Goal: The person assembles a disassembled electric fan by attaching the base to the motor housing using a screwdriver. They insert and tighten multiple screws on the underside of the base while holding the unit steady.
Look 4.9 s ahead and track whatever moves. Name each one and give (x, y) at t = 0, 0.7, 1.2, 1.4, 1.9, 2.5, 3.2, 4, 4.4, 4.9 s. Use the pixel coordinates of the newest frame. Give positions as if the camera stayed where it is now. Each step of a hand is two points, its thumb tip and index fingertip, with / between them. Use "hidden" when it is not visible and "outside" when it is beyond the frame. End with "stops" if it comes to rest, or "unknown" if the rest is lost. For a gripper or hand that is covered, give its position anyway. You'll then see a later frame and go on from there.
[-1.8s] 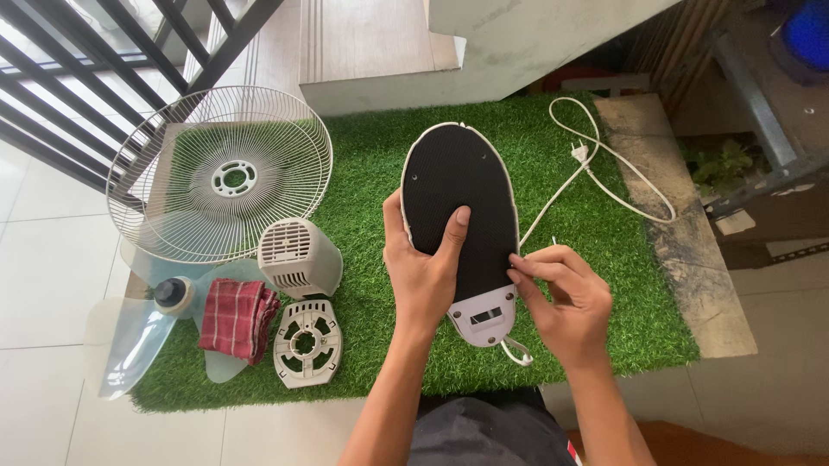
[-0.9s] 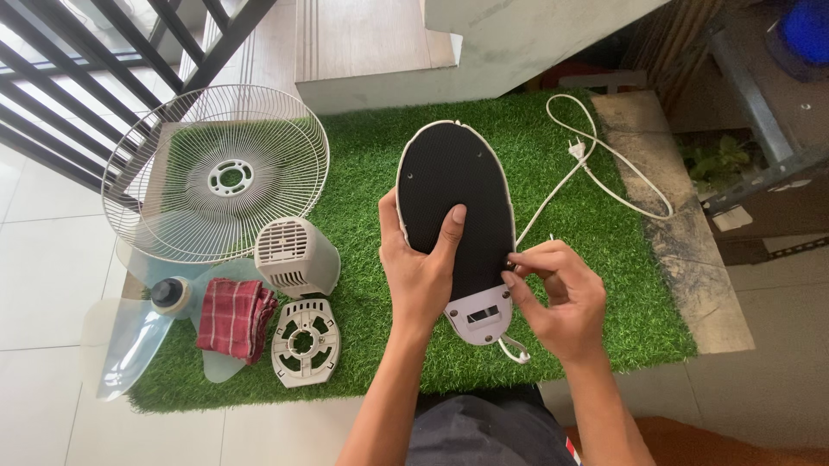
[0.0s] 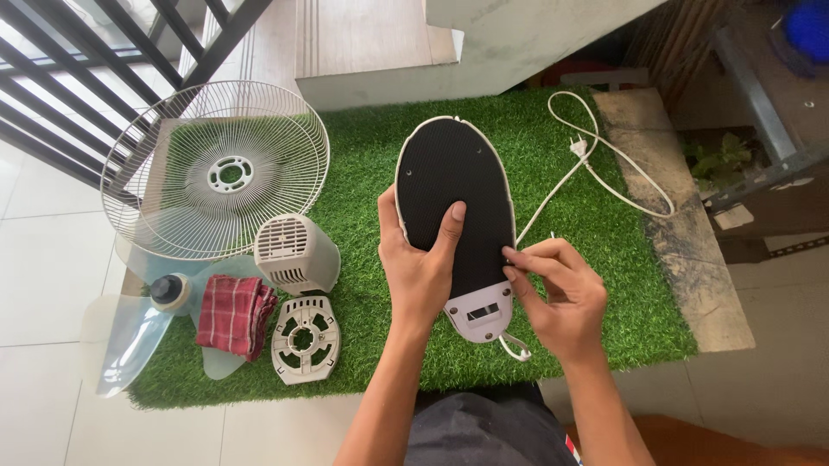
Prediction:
white fan body with black oval base: (457, 224) (457, 222) (458, 224) (457, 222) (458, 225) (464, 207) (467, 205) (473, 202) stops
black rubber foot with screw: (509, 260) (510, 258) (511, 260) (510, 258) (510, 261) (515, 248) (518, 248) (519, 242) stops
black rubber foot with screw: hidden hidden hidden hidden hidden hidden hidden (520, 292) (465, 268) (462, 272)
left hand: (459, 205)/(424, 183) (460, 205)/(424, 184) (461, 206)/(425, 186) (458, 205)/(424, 184) (461, 207)/(423, 183) (482, 265)/(446, 217) (484, 277)/(455, 220) (470, 296)/(449, 212) (459, 283)/(442, 209) (458, 267)/(433, 217)
right hand: (502, 273)/(506, 257) (509, 270)/(513, 254) (506, 275)/(513, 252) (507, 270)/(519, 259) (507, 273)/(514, 257) (542, 272)/(540, 266) (490, 333)/(492, 320) (524, 301)/(525, 287) (468, 277)/(471, 255) (466, 285)/(469, 261)

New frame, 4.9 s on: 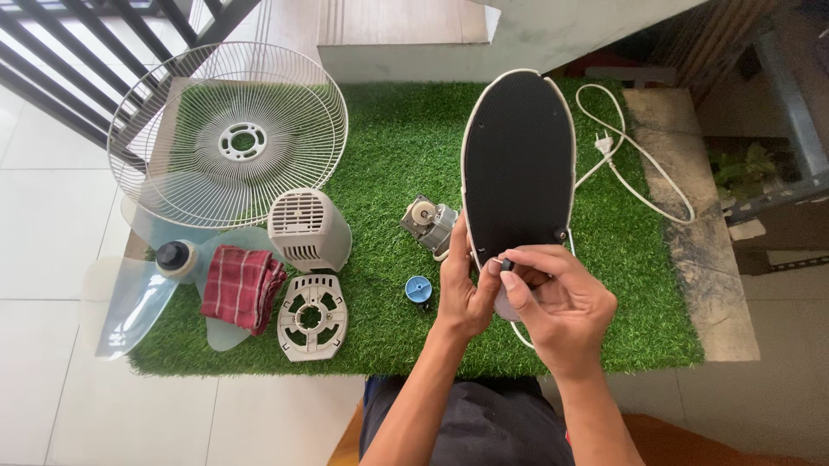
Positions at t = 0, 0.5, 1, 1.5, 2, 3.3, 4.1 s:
black rubber foot with screw: (505, 264) (511, 260) (494, 251) stops
right hand: (508, 277)/(514, 254) (513, 271)/(518, 247) (497, 259)/(502, 239) (484, 261)/(497, 241) (494, 263)/(494, 238) stops

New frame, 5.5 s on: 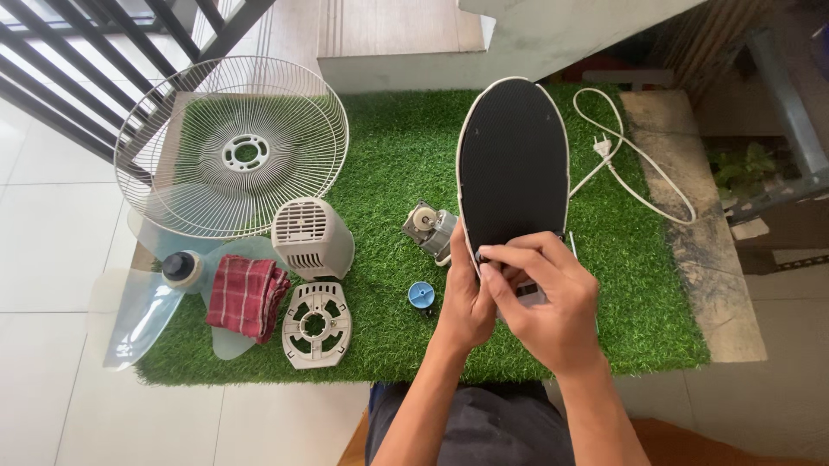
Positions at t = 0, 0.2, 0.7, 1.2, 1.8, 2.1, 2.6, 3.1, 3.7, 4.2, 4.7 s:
green-handled screwdriver: (574, 249) (574, 249) (574, 249) (574, 249) (676, 271) hidden (626, 317) (616, 333) (606, 340) (586, 338) (582, 324)
right hand: (486, 267)/(488, 250) (486, 263)/(490, 252) (489, 259)/(492, 251) (586, 280)/(602, 263) (689, 291)/(691, 293) (778, 372)/(759, 353) (672, 349)/(665, 338) (645, 393)/(638, 377) (641, 388)/(649, 356) (618, 430)/(609, 354) (647, 404)/(644, 335)

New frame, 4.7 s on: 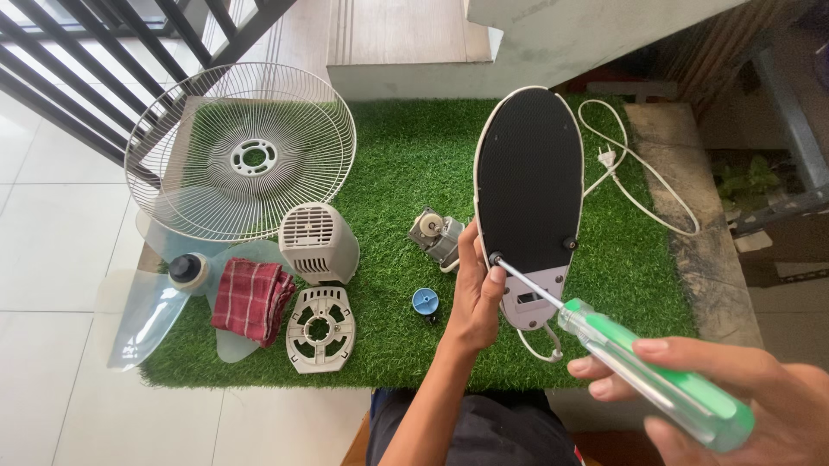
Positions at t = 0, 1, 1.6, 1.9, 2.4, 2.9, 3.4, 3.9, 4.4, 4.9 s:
white fan body with black oval base: (528, 201) (526, 202) (527, 200) (524, 204) (533, 192) (529, 197) (531, 189) (523, 194) (517, 202) (504, 230)
green-handled screwdriver: (604, 337) (604, 337) (612, 333) (740, 394) (567, 368) (583, 346) (585, 346) stops
black rubber foot with screw: (570, 243) (568, 243) (568, 243) (566, 245) (576, 241) (573, 249) (574, 228) (566, 242) (563, 241) (551, 264)
black rubber foot with screw: (496, 259) (494, 259) (495, 258) (492, 260) (500, 255) (495, 264) (502, 243) (493, 260) (486, 259) (474, 281)
black rubber foot with screw: hidden hidden hidden hidden hidden hidden hidden (421, 327) (419, 308) (457, 201)
left hand: (500, 268)/(486, 213) (499, 268)/(483, 213) (500, 265)/(483, 214) (497, 269)/(480, 216) (511, 279)/(481, 209) (509, 295)/(484, 219) (428, 306)/(427, 295) (427, 330)/(421, 323) (422, 314)/(417, 304) (462, 214)/(453, 212)
right hand: (657, 415)/(655, 346) (650, 388)/(692, 340) (614, 371)/(660, 353) (671, 349)/(705, 329) (556, 380)/(557, 377) (568, 313)/(579, 282) (501, 311)/(580, 229) (495, 324)/(570, 246) (495, 321)/(566, 246) (483, 340)/(553, 268)

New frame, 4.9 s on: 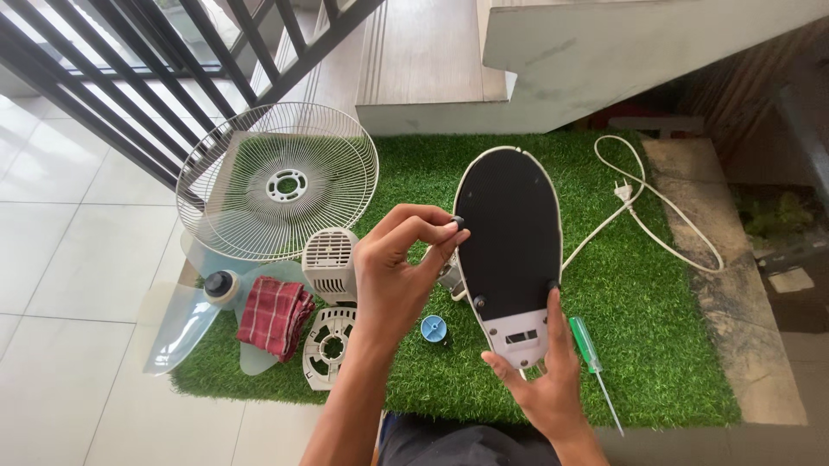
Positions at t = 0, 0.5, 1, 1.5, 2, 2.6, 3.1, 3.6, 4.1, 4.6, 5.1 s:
white fan body with black oval base: (509, 252) (499, 279) (496, 286) stops
black rubber foot with screw: (553, 286) (542, 318) hidden hidden hidden hidden hidden hidden hidden hidden hidden
black rubber foot with screw: (479, 300) (465, 332) (464, 337) (464, 334) stops
black rubber foot with screw: (457, 223) (447, 243) (446, 246) (447, 241) (445, 242) (448, 244) (448, 243) stops
left hand: (462, 234)/(453, 232) (450, 256)/(443, 256) (447, 260)/(442, 254) (450, 254)/(446, 249) (449, 253)/(444, 253) (461, 252)/(448, 237) (455, 256)/(452, 233) (459, 250)/(450, 231) (460, 247)/(448, 230) (459, 246)/(442, 228) (458, 249)/(447, 221)
right hand: (486, 358)/(555, 290) (511, 311)/(552, 242) (485, 279)/(493, 237) (486, 275)/(489, 242) (483, 278)/(488, 238) stops

